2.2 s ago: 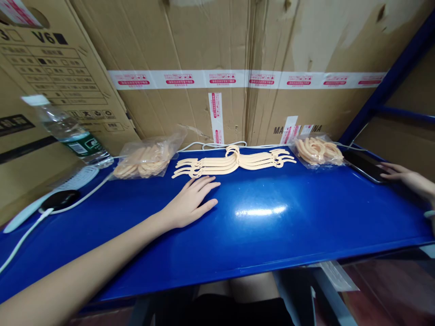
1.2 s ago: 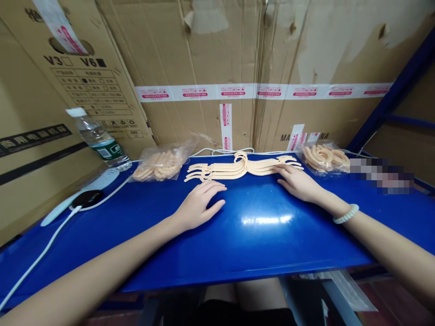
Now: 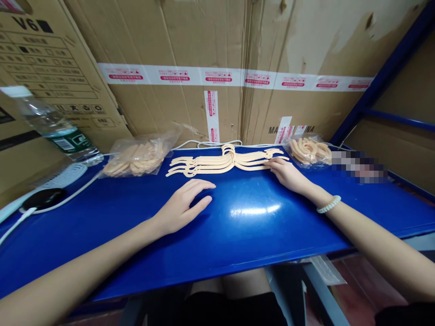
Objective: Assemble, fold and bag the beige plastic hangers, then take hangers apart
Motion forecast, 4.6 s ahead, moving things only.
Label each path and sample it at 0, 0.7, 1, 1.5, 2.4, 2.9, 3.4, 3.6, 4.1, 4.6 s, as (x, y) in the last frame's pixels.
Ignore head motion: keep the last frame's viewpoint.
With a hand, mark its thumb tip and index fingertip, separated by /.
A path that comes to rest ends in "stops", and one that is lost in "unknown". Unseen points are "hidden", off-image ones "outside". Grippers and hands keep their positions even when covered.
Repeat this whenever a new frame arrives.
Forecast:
beige folding plastic hanger: (232, 166) (232, 166) (232, 166) (232, 166) (235, 166) (241, 158) (244, 150) (242, 151) (234, 161) (228, 161)
left hand: (210, 197)/(216, 190) (211, 199)/(216, 190) (211, 199)/(216, 190) (212, 199)/(216, 189) (212, 199)/(218, 188) (208, 192)/(210, 185) (192, 178)/(187, 170) (194, 178)/(185, 165) (204, 185)/(194, 159) (202, 184)/(206, 173)
right hand: (270, 169)/(260, 165) (269, 170)/(261, 165) (269, 170)/(261, 166) (269, 170)/(261, 168) (268, 171)/(268, 172) (272, 168)/(267, 166) (275, 165)/(272, 164) (274, 167)/(271, 166) (270, 174)/(267, 172) (267, 178)/(256, 173)

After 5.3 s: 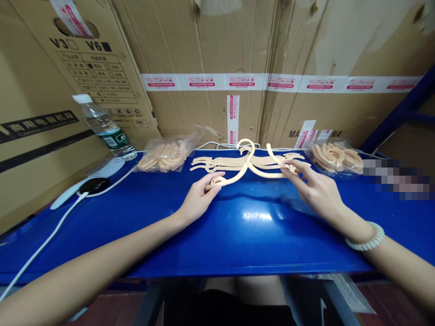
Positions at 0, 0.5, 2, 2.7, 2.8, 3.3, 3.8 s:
beige folding plastic hanger: (248, 164) (248, 167) (250, 191) (244, 197) (244, 197) (244, 199) (242, 192)
left hand: (222, 185)/(225, 175) (222, 183)/(223, 172) (235, 203)/(243, 186) (232, 211)/(242, 184) (234, 211)/(243, 185) (234, 208)/(237, 198) (232, 209)/(237, 193)
right hand: (299, 178)/(281, 168) (290, 175)/(285, 167) (262, 202)/(250, 188) (259, 205)/(245, 190) (257, 207)/(244, 190) (262, 205)/(251, 201) (261, 206)/(248, 195)

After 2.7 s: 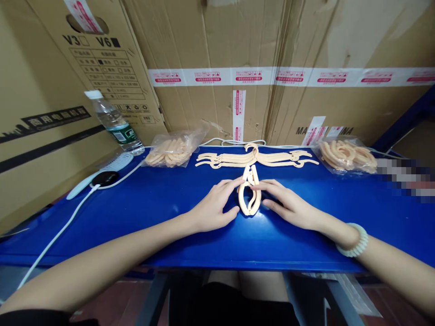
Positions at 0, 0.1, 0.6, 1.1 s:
left hand: (236, 207)/(247, 180) (239, 207)/(248, 182) (239, 205)/(242, 194) (237, 205)/(242, 190)
right hand: (264, 202)/(250, 187) (262, 204)/(249, 186) (267, 202)/(256, 198) (266, 203)/(253, 192)

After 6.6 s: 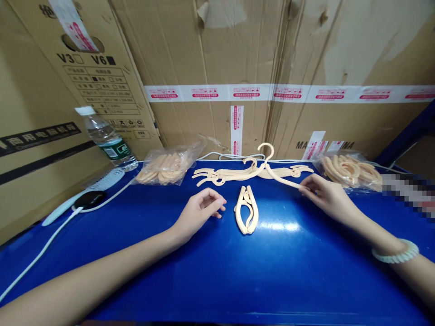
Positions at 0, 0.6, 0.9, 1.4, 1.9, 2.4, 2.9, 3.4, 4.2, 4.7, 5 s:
beige folding plastic hanger: (265, 167) (267, 169) (257, 177) (250, 181) (250, 180) (255, 200) (249, 221) (254, 213) (274, 209) (268, 209) (266, 209)
left hand: (228, 198)/(221, 203) (218, 191)/(209, 175) (225, 200)/(214, 171) (225, 201)/(228, 188) (224, 200)/(227, 189) (226, 199)/(220, 185) (238, 208)/(220, 203) (241, 225)/(247, 206) (239, 243)/(255, 227) (245, 257)/(256, 236) (245, 257)/(254, 235)
right hand: (299, 189)/(302, 190) (304, 194)/(299, 188) (300, 199)/(293, 194) (300, 202)/(285, 194) (306, 200)/(288, 186) (298, 196)/(292, 188) (270, 229)/(265, 221) (274, 232)/(258, 213) (277, 223)/(269, 204) (271, 235)/(261, 210) (275, 229)/(259, 216)

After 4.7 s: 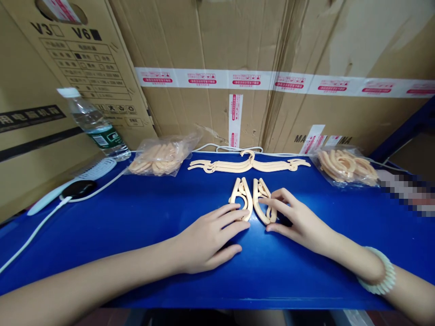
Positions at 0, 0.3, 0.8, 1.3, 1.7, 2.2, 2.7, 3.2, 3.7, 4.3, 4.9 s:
left hand: (240, 247)/(252, 227) (240, 247)/(250, 226) (239, 242)/(248, 225) (235, 232)/(244, 220) (233, 231)/(244, 220) (223, 207)/(233, 201) (219, 205)/(226, 202) stops
right hand: (267, 226)/(257, 202) (271, 220)/(256, 208) (273, 218)/(258, 205) (273, 224)/(254, 211) (272, 225)/(255, 211) (281, 205)/(270, 200) stops

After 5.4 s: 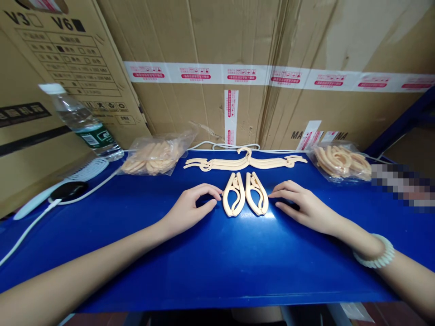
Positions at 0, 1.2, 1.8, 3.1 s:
left hand: (216, 200)/(220, 201) (215, 199)/(220, 201) (215, 198)/(219, 199) (216, 192)/(222, 178)
right hand: (278, 203)/(267, 199) (286, 179)/(282, 162) (289, 177)/(290, 178) (291, 190)/(281, 184)

